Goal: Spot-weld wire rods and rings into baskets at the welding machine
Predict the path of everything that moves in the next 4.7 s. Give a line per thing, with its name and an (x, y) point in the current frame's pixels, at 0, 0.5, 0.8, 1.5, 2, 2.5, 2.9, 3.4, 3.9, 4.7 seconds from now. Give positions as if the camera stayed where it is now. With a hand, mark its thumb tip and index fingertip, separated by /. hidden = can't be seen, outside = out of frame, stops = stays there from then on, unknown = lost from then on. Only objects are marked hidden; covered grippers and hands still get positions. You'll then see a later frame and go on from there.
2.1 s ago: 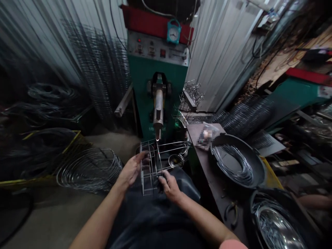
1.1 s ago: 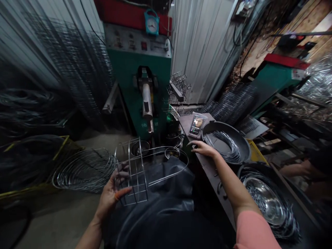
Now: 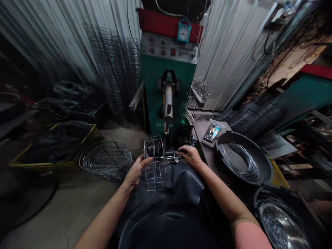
round wire basket with loop handle: (157, 164) (161, 151) (162, 149) (162, 147) (162, 146) (161, 145) (161, 143) (161, 142) (154, 157) (159, 175)
left hand: (151, 158)/(150, 156) (157, 144)/(156, 143) (158, 141)/(157, 141) (158, 138)/(157, 139) (157, 139)/(156, 139) (156, 138)/(154, 139) (157, 135)/(155, 136) (157, 133)/(157, 135) (139, 151)/(142, 155) (157, 129)/(157, 122)
right hand: (177, 152)/(176, 152) (174, 138)/(176, 140) (173, 135)/(175, 137) (173, 133)/(174, 133) (180, 137)/(181, 134) (176, 135)/(179, 137) (175, 132)/(178, 134) (175, 131)/(178, 133) (189, 145)/(188, 138) (179, 130)/(178, 126)

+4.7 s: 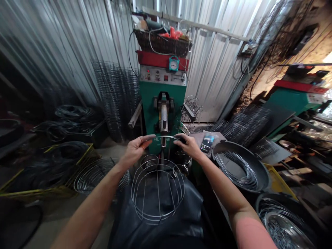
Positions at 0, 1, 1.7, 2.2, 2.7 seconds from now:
round wire basket with loop handle: (158, 185) (163, 213) (165, 213) (164, 204) (164, 202)
left hand: (154, 142)/(154, 136) (156, 158)/(157, 154) (155, 156)/(160, 154) (155, 150)/(159, 149) (157, 148)/(159, 149)
right hand: (174, 142)/(173, 138) (171, 157)/(167, 153) (172, 157)/(166, 153) (172, 149)/(167, 146) (170, 148)/(167, 147)

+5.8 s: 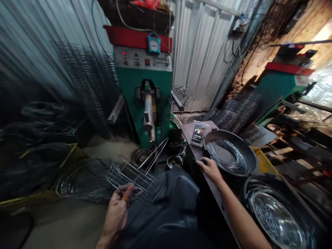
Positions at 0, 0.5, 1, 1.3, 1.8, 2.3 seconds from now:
round wire basket with loop handle: (135, 179) (132, 180) (135, 177) (136, 173) (135, 166) (134, 165)
left hand: (133, 188)/(130, 187) (130, 185)/(129, 186) (130, 180)/(129, 182) (131, 175)/(130, 177) (132, 164)/(131, 167) (134, 164)/(131, 167)
right hand: (199, 162)/(198, 164) (154, 152)/(157, 157) (153, 149)/(155, 155) (154, 147)/(155, 152) (152, 140)/(155, 145) (154, 166)/(153, 168)

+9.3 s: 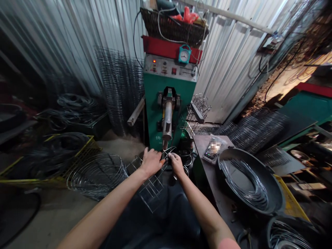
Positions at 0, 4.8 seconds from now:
right hand: (169, 153)/(168, 158) (191, 205)/(186, 211)

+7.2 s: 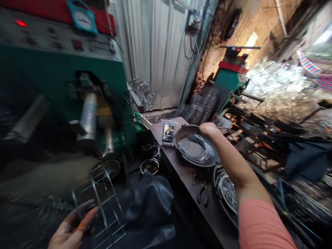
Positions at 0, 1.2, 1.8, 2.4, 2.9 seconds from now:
round wire basket frame: (100, 207) (76, 236) (81, 211) (78, 201) (84, 187)
U-shaped wire handle rods: hidden (147, 171) (129, 162) (120, 170) (117, 165)
left hand: (100, 209)/(95, 202) (74, 231)/(81, 219) (73, 200)/(75, 195) (75, 188)/(75, 185) (81, 175)/(83, 175)
right hand: (204, 134)/(202, 133) (150, 157)/(150, 156) (136, 154)/(137, 151) (127, 161)/(128, 161) (124, 154)/(124, 155)

